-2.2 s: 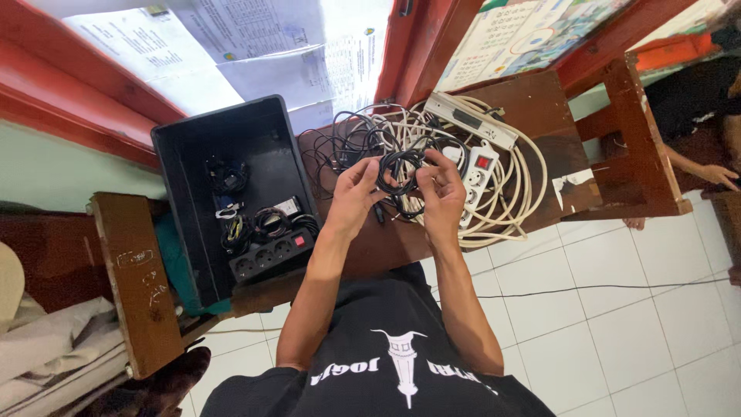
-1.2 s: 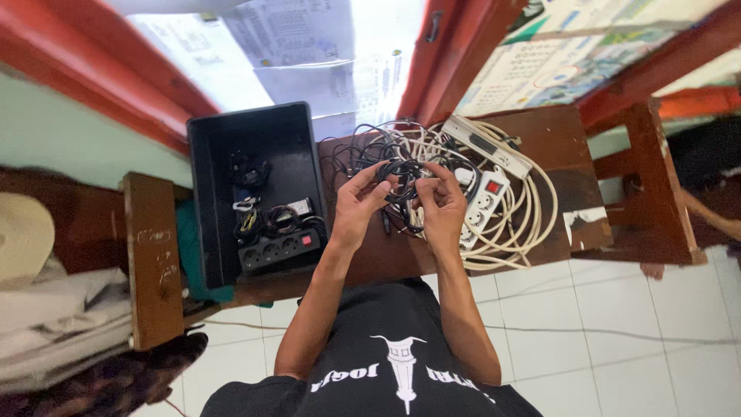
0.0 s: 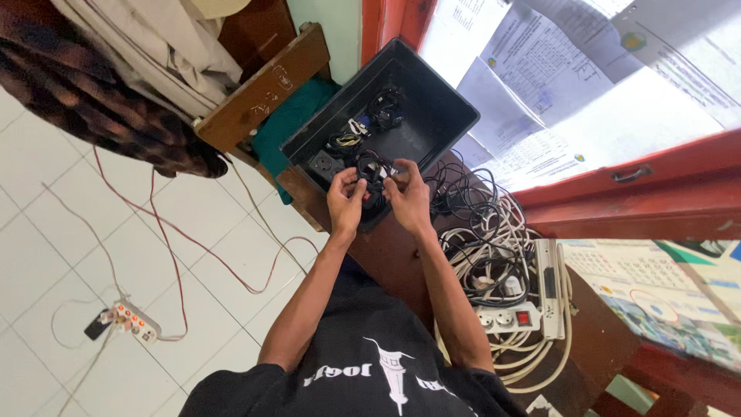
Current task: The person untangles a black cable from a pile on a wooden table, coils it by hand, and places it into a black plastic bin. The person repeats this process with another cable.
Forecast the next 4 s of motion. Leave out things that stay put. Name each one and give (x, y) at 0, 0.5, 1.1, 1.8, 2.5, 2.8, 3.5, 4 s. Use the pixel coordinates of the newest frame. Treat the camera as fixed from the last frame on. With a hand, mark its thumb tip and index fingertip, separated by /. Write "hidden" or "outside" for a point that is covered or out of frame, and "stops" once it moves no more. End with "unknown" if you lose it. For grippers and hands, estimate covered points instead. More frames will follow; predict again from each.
coiled black cable: (373, 170) (348, 146) (355, 136) (421, 169) (506, 212) stops
loose black cable: hidden hidden hidden hidden (539, 263) (547, 282) (541, 289) (555, 294)
left hand: (364, 180)/(357, 169) (351, 149)/(335, 130) (357, 137)/(346, 117) (391, 147)/(390, 127) (523, 244)/(525, 219) (529, 257)/(532, 237) (529, 245)/(526, 222) (548, 306)/(548, 306)
right hand: (388, 179)/(396, 161) (362, 143)/(370, 132) (358, 130)/(363, 128) (400, 133)/(399, 119) (542, 264)/(556, 254) (558, 274)/(565, 271) (545, 279)/(550, 276) (580, 297)/(577, 284)

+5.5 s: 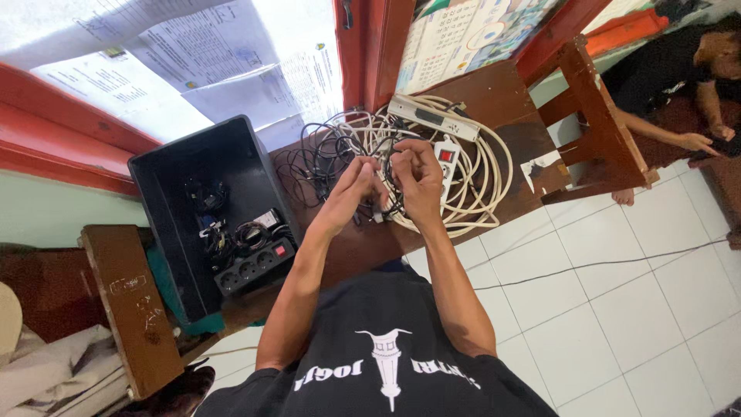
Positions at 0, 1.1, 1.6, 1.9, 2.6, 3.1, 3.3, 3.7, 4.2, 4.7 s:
loose black cable: (384, 176) (376, 173) (374, 170) (370, 170) (360, 178) (362, 174) (368, 174) (374, 174) stops
left hand: (368, 167)/(380, 171) (369, 165)/(379, 165) (350, 165)/(365, 176) (346, 155)/(358, 166) (332, 152)/(349, 161) (335, 154)/(357, 164) (347, 159)/(370, 172) (360, 169)/(379, 182) (355, 168)/(370, 183) (361, 165)/(374, 177)
right hand: (396, 157)/(399, 149) (374, 167)/(377, 170) (393, 158)/(394, 157) (381, 162)/(381, 162) (383, 167)/(384, 168) (372, 184)/(372, 184) (395, 173)/(390, 172) (416, 159)/(409, 158) (411, 156)/(406, 165) (403, 166)/(400, 171)

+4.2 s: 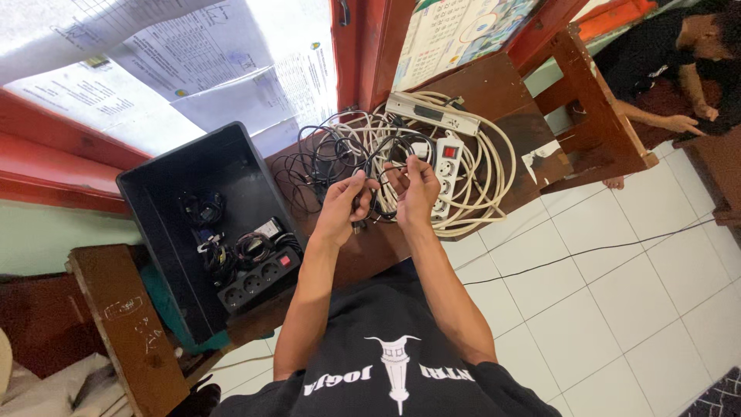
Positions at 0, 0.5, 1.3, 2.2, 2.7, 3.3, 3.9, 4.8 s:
loose black cable: (377, 176) (382, 177) (375, 185) (369, 188) (370, 186) stops
left hand: (359, 174)/(375, 188) (365, 170)/(379, 181) (350, 164)/(369, 171) (335, 162)/(361, 170) (342, 165)/(363, 172) (346, 167)/(349, 177) (334, 165)/(339, 155) (349, 171)/(352, 162)
right hand: (414, 158)/(410, 168) (405, 168)/(403, 173) (376, 199)/(379, 188) (399, 183)/(387, 207) (382, 190)/(392, 188) (406, 176)/(407, 178) (396, 191)/(390, 174) (378, 199)/(370, 186)

